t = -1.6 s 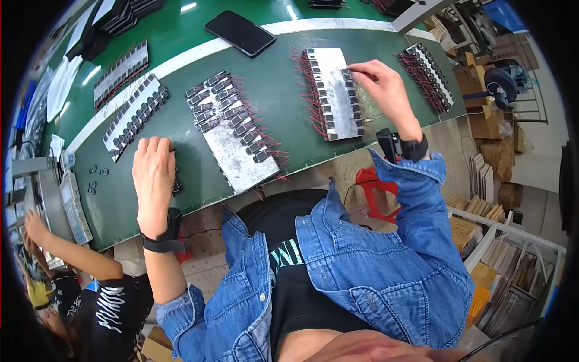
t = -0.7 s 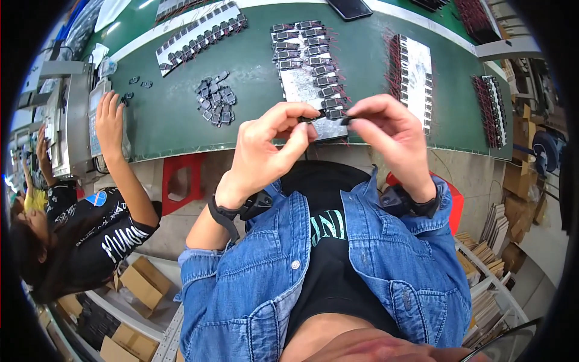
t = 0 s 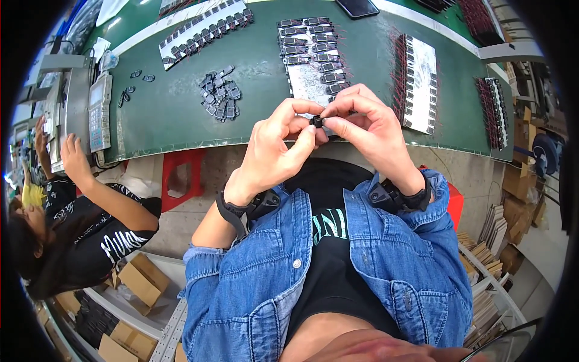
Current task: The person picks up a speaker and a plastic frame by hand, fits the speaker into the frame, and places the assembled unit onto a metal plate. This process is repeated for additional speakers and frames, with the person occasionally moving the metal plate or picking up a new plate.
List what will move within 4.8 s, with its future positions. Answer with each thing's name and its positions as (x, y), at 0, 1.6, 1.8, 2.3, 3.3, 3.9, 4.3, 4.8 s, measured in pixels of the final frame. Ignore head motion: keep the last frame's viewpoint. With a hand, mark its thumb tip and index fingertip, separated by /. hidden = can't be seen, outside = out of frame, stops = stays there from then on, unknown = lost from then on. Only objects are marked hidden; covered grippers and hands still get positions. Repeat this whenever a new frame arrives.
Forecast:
small black wired speaker: (318, 121) hidden (345, 123) (345, 115) stops
black plastic frame: (315, 121) hidden (348, 123) (348, 115) stops
small black wired speaker: (433, 77) (433, 77) (433, 77) (442, 85) (356, 105) (329, 75) (326, 74) (328, 80)
black plastic frame: hidden hidden hidden hidden (314, 82) (327, 83) stops
left hand: (311, 130)/(315, 110) (341, 134)/(343, 128) (333, 132)/(333, 128) (230, 81)/(226, 78) (304, 84)/(302, 80) (317, 88)/(319, 78) stops
right hand: (331, 120)/(328, 112) (402, 109)/(398, 97) (445, 81)/(443, 72) (445, 84)/(446, 78) (359, 113)/(358, 100) (342, 86)/(337, 76) (340, 82)/(338, 72) (339, 90)/(333, 77)

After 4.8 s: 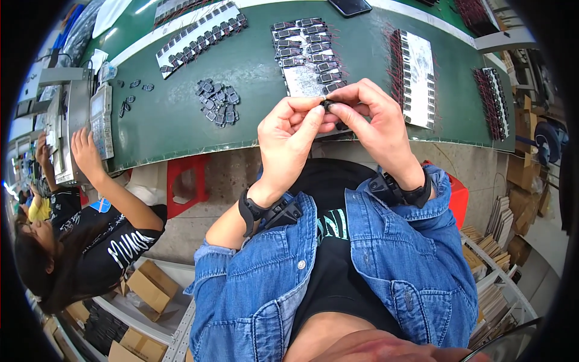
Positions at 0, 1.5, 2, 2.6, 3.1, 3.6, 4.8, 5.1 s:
small black wired speaker: (327, 106) (322, 111) (320, 112) (321, 112) (298, 89) (289, 81) (301, 78) (301, 78)
black plastic frame: (326, 106) (326, 109) (322, 111) (325, 111) (299, 89) (291, 81) (305, 77) (305, 77)
small black wired speaker: (432, 78) (432, 78) (432, 78) (432, 78) (432, 78) (432, 78) (369, 126) (325, 110)
black plastic frame: hidden hidden hidden hidden hidden hidden (266, 96) (317, 108)
left hand: (317, 111)/(319, 99) (310, 111)/(311, 102) (303, 107)/(304, 84) (309, 110)/(301, 82) (288, 92)/(288, 83) (276, 81)/(279, 75) (258, 102)/(258, 96) (313, 117)/(316, 101)
right hand: (338, 109)/(332, 96) (333, 116)/(330, 95) (333, 111)/(332, 104) (330, 114)/(326, 100) (400, 97)/(399, 73) (440, 87)/(439, 78) (383, 120)/(374, 109) (334, 122)/(326, 111)

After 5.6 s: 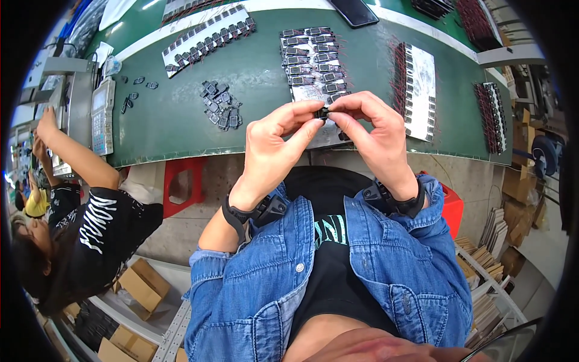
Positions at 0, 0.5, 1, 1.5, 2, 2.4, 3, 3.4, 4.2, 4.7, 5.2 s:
small black wired speaker: (323, 113) (324, 118) (324, 121) (328, 129) (324, 149) (310, 94) (303, 94) stops
black plastic frame: (320, 113) (322, 118) (322, 121) (326, 130) (322, 149) (314, 93) (307, 93) stops
small black wired speaker: (432, 100) (432, 100) (432, 100) (432, 100) (432, 100) (432, 100) (439, 100) (457, 101) (364, 129) (339, 130) (332, 129)
left hand: (315, 125)/(316, 103) (317, 130)/(318, 113) (316, 131)/(317, 114) (320, 135)/(323, 120) (311, 149)/(312, 143) (300, 93)/(294, 93) (229, 93)/(230, 92) (203, 94)/(206, 86) (307, 126)/(316, 105) (325, 133)/(334, 114) (322, 132)/(334, 113)
right hand: (338, 117)/(333, 106) (334, 122)/(332, 113) (335, 120)/(334, 114) (337, 128)/(333, 115) (336, 145)/(326, 135) (444, 118)/(441, 109) (442, 110)/(442, 100) (452, 105)/(452, 101) (373, 129)/(367, 118) (347, 127)/(343, 114) (343, 131)/(341, 121)

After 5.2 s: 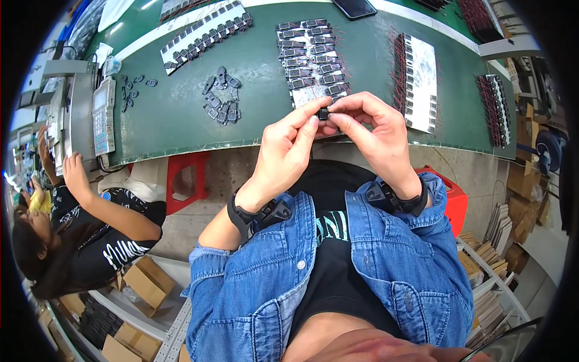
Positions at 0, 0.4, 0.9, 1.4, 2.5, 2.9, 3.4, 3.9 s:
small black wired speaker: (346, 125) (346, 125) (346, 125) (346, 125) (340, 122) (331, 117) stops
black plastic frame: (348, 124) (348, 124) (348, 124) (348, 124) (342, 122) (334, 116) stops
small black wired speaker: (324, 114) (326, 114) (328, 116) (299, 101) (290, 88) stops
black plastic frame: (322, 114) (324, 114) (327, 116) (302, 101) (294, 87) stops
small black wired speaker: (433, 99) (433, 99) (433, 99) (433, 99) (433, 99) (432, 96) (430, 94) (451, 89)
black plastic frame: hidden hidden hidden hidden hidden hidden (210, 69) (223, 55)
left hand: (315, 119)/(327, 100) (316, 122)/(327, 101) (319, 124)/(329, 105) (292, 103)/(289, 102) (288, 109)/(286, 104) (206, 89)/(204, 87) (212, 70)/(206, 65) (225, 66)/(219, 60)
right hand: (337, 117)/(334, 107) (341, 113)/(336, 104) (335, 119)/(333, 102) (366, 111)/(363, 95) (353, 128)/(352, 119) (430, 110)/(428, 102) (442, 100)/(441, 92) (450, 96)/(451, 89)

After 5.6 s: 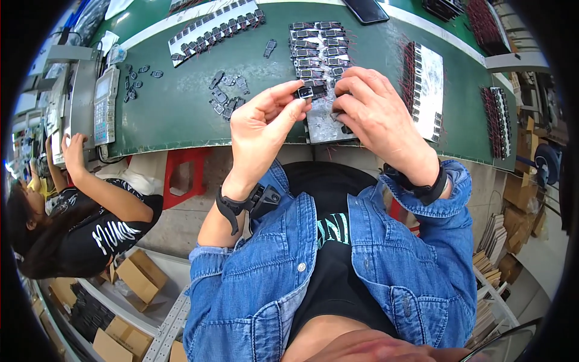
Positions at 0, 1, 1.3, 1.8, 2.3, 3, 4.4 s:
small black wired speaker: hidden (357, 89) (342, 104) (328, 109) (323, 113) (327, 121) (315, 116)
black plastic frame: (310, 91) (304, 98) (319, 103) (322, 110) (321, 113) (325, 121) (319, 116)
left hand: (300, 104)/(300, 82) (292, 111)/(291, 90) (307, 116)/(306, 93) (316, 123)/(316, 99) (316, 125)/(318, 102) (320, 130)/(324, 109) (303, 115)/(303, 112)
right hand: (347, 115)/(342, 103) (352, 104)/(349, 90) (356, 114)/(345, 100) (342, 114)/(336, 100) (335, 113)/(332, 104) (334, 122)/(334, 109) (387, 129)/(382, 111)

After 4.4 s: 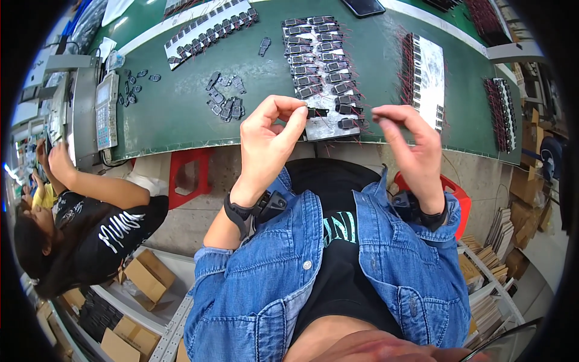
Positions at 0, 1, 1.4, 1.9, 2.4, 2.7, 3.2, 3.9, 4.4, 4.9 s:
small black wired speaker: (313, 112) (301, 106) (305, 106) (309, 106) (309, 106) (309, 106) hidden hidden hidden hidden
black plastic frame: (317, 112) (306, 106) (309, 106) (313, 106) (313, 106) (313, 106) hidden hidden hidden hidden
small black wired speaker: (441, 109) (441, 109) (447, 112) (465, 105) (431, 106) (393, 109) (345, 100) (347, 109) (348, 113) (350, 117)
black plastic frame: hidden hidden hidden hidden hidden (300, 78) (341, 100) (343, 108) (344, 112) (346, 116)
left hand: (301, 112)/(301, 109) (298, 110)/(291, 105) (277, 101)/(267, 97) (231, 84)/(226, 81) (242, 78)/(236, 74) (290, 79)/(289, 61) (330, 102)/(337, 89) (333, 109)/(339, 96) (335, 113)/(341, 100) (336, 117)/(343, 105)
right hand: (386, 123)/(381, 106) (456, 129)/(454, 120) (447, 118)/(448, 109) (468, 110)/(465, 106) (443, 113)/(438, 100) (393, 113)/(386, 98) (357, 106)/(355, 94) (356, 109)/(354, 101) (356, 112)/(353, 105) (358, 114)/(353, 102)

